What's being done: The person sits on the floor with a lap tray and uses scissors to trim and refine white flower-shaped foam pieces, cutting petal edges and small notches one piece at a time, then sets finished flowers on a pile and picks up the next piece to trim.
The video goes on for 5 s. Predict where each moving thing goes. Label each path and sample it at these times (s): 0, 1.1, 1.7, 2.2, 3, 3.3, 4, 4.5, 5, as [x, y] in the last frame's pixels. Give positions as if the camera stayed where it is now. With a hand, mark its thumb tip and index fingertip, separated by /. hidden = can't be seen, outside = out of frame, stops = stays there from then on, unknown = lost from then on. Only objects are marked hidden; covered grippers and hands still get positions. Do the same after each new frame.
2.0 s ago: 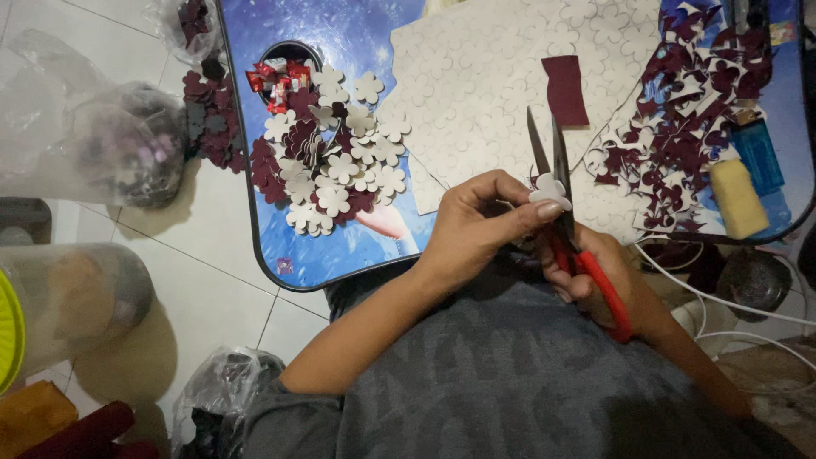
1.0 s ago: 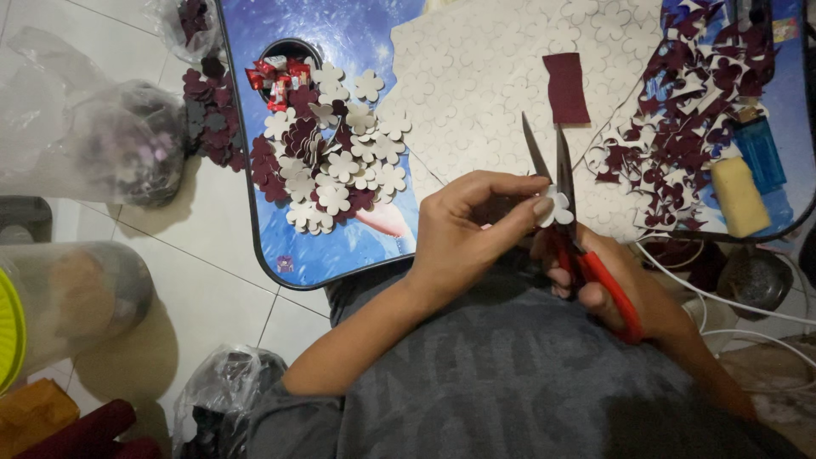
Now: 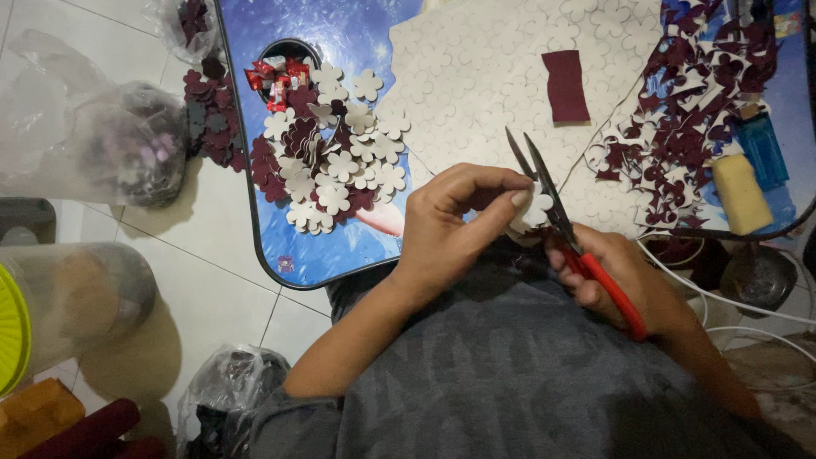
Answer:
red-handled scissors: [565, 235] [575, 219] [564, 224] [561, 220] [561, 223] [559, 226] stops
white foam flower: [534, 205] [498, 158] [508, 163] [517, 168] [512, 171] [508, 173] [502, 171] [517, 190] [512, 188]
left hand: [517, 197]/[523, 184] [487, 163]/[469, 114] [495, 171]/[467, 113] [509, 181]/[482, 120] [502, 180]/[480, 121] [497, 182]/[475, 121] [500, 174]/[464, 111] [513, 195]/[488, 125] [507, 191]/[471, 114]
right hand: [584, 285]/[561, 270] [580, 263]/[573, 261] [568, 268]/[550, 254] [564, 269]/[549, 252] [563, 272]/[558, 263] [567, 282]/[563, 267] [559, 282]/[562, 270] [569, 290]/[550, 262] [572, 289]/[548, 268]

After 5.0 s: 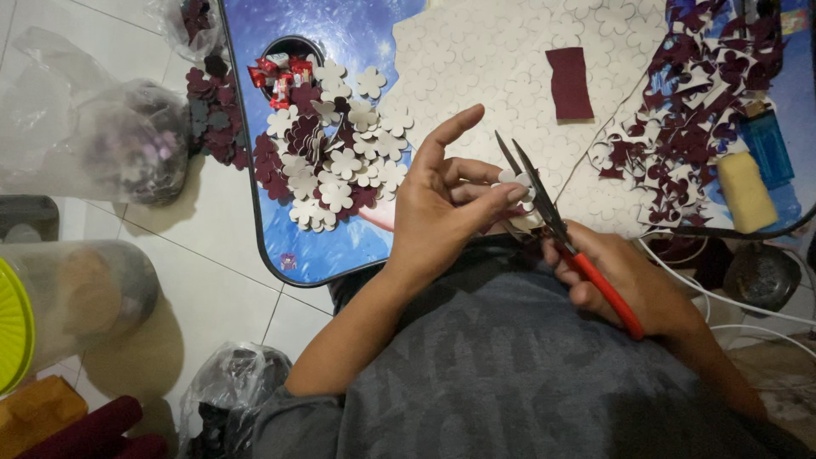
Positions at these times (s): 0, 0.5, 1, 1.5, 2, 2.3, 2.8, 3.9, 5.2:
red-handled scissors: [557, 228] [557, 229] [554, 232] [555, 228] [584, 215] [585, 212] [635, 199] [574, 207] [571, 212]
white foam flower: [515, 186] [516, 189] [509, 184] [504, 178] [487, 140] [472, 138] hidden hidden hidden
maroon and white foam strip: [569, 84] [569, 84] [569, 84] [569, 84] [569, 84] [569, 84] [569, 84] [548, 124] [535, 138]
left hand: [510, 189]/[474, 112] [510, 191]/[476, 115] [505, 187]/[461, 108] [495, 179]/[463, 113] [427, 133]/[448, 101] [463, 143]/[441, 94] [568, 121]/[580, 76] [523, 155]/[523, 130] [533, 176]/[517, 130]
right hand: [575, 287]/[551, 266] [580, 292]/[556, 268] [576, 299]/[566, 276] [576, 291]/[556, 265] [631, 241]/[562, 250] [633, 241]/[560, 254] [693, 240]/[579, 230] [592, 260]/[543, 226] [593, 267]/[553, 249]

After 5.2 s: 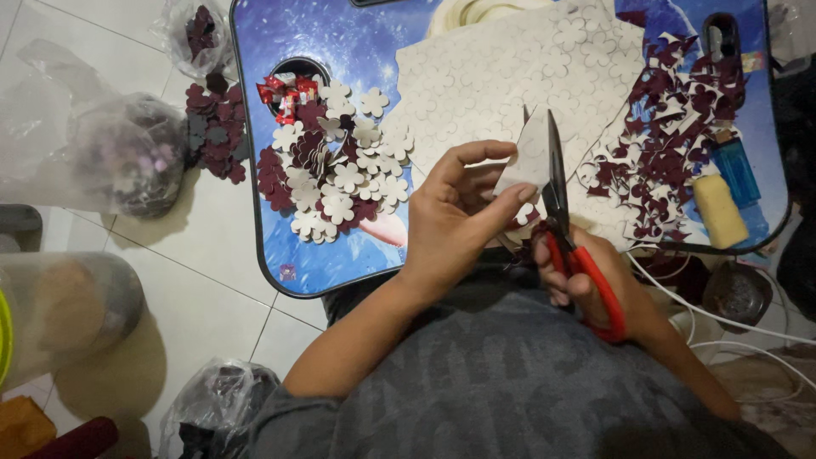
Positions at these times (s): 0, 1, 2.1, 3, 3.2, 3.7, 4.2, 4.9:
maroon and white foam strip: [527, 158] [550, 168] [540, 188] [551, 184] [551, 174] [547, 163] [544, 160] [548, 177]
left hand: [525, 193]/[509, 151] [519, 193]/[491, 128] [494, 186]/[451, 107] [514, 195]/[492, 131] [518, 199]/[510, 157] [544, 207]/[534, 191] [542, 203]/[530, 191] [539, 204]/[525, 157]
right hand: [582, 280]/[543, 265] [589, 287]/[535, 262] [577, 299]/[555, 287] [581, 287]/[535, 268] [588, 285]/[533, 265] [583, 283]/[529, 254] [563, 281]/[531, 247] [591, 287]/[533, 246]

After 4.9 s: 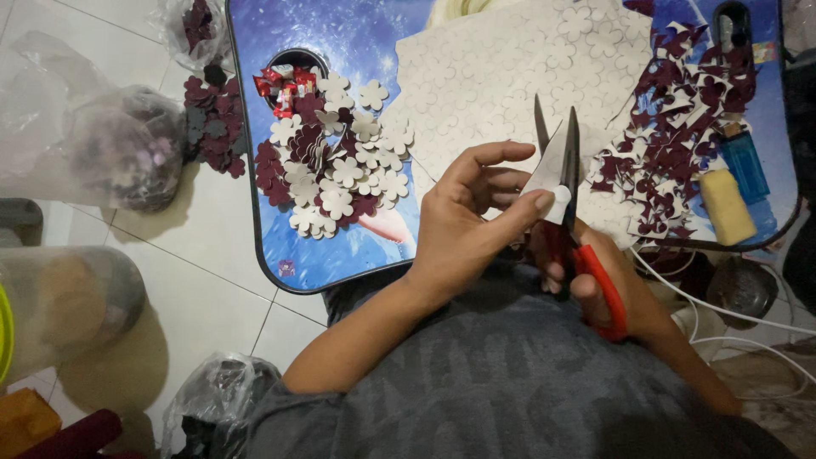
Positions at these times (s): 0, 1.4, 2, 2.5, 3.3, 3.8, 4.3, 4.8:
red-handled scissors: [566, 231] [553, 231] [563, 234] [556, 231] [549, 234] [547, 236] [551, 231] [558, 230]
maroon and white foam strip: [551, 172] [535, 183] [549, 195] [532, 196] [505, 177] [503, 175] [516, 185] [537, 188]
left hand: [541, 200]/[527, 151] [493, 175]/[472, 126] [529, 200]/[506, 138] [516, 196]/[493, 129] [497, 180]/[462, 113] [489, 178]/[455, 113] [506, 188]/[491, 138] [534, 204]/[522, 197]
right hand: [594, 284]/[535, 242] [564, 294]/[555, 275] [584, 293]/[536, 253] [583, 291]/[549, 272] [571, 293]/[557, 282] [569, 300]/[566, 288] [577, 287]/[539, 269] [591, 284]/[532, 262]

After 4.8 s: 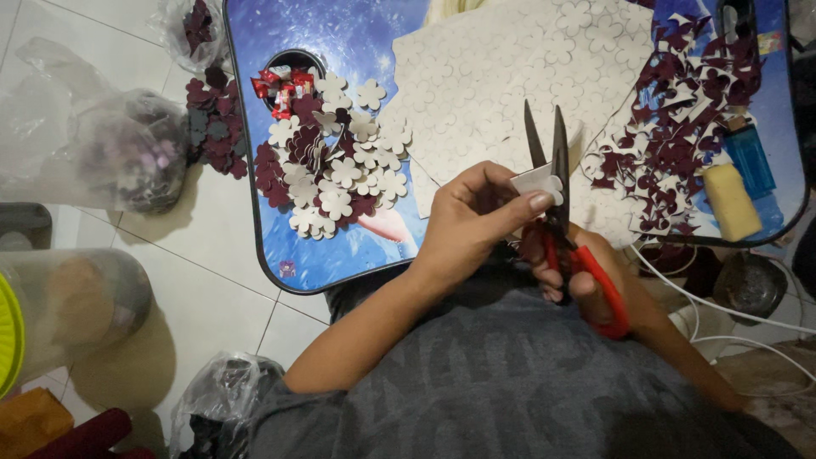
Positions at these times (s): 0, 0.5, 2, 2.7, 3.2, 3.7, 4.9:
maroon and white foam strip: [538, 185] [544, 179] [531, 198] [512, 184] [512, 184] [516, 189] [493, 172]
left hand: [535, 201]/[523, 194] [531, 202]/[511, 208] [533, 200]/[526, 168] [507, 187]/[503, 157] [509, 179]/[504, 157] [512, 185]/[507, 164] [498, 169]/[500, 142]
right hand: [592, 282]/[534, 260] [584, 288]/[539, 259] [588, 285]/[547, 263] [562, 281]/[552, 268] [576, 283]/[540, 262] [567, 282]/[542, 263] [563, 274]/[544, 262]

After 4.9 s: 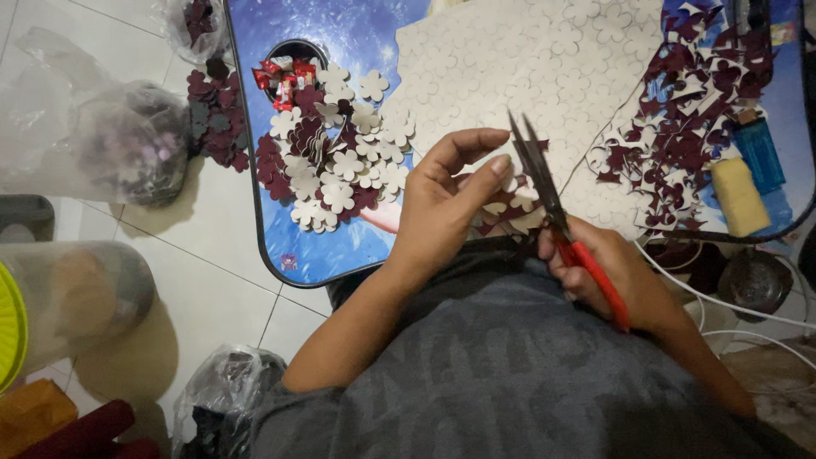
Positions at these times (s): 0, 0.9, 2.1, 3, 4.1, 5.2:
maroon and white foam strip: [497, 166] [524, 184] [516, 176] [520, 178] [521, 183] [535, 183]
left hand: [502, 163]/[504, 135] [527, 202]/[505, 121] [515, 183]/[488, 114] [520, 189]/[486, 110] [515, 189]/[481, 107] [541, 200]/[526, 153]
right hand: [567, 269]/[547, 258] [584, 289]/[543, 244] [581, 280]/[555, 265] [588, 286]/[552, 263] [584, 290]/[542, 261] [582, 277]/[545, 257]

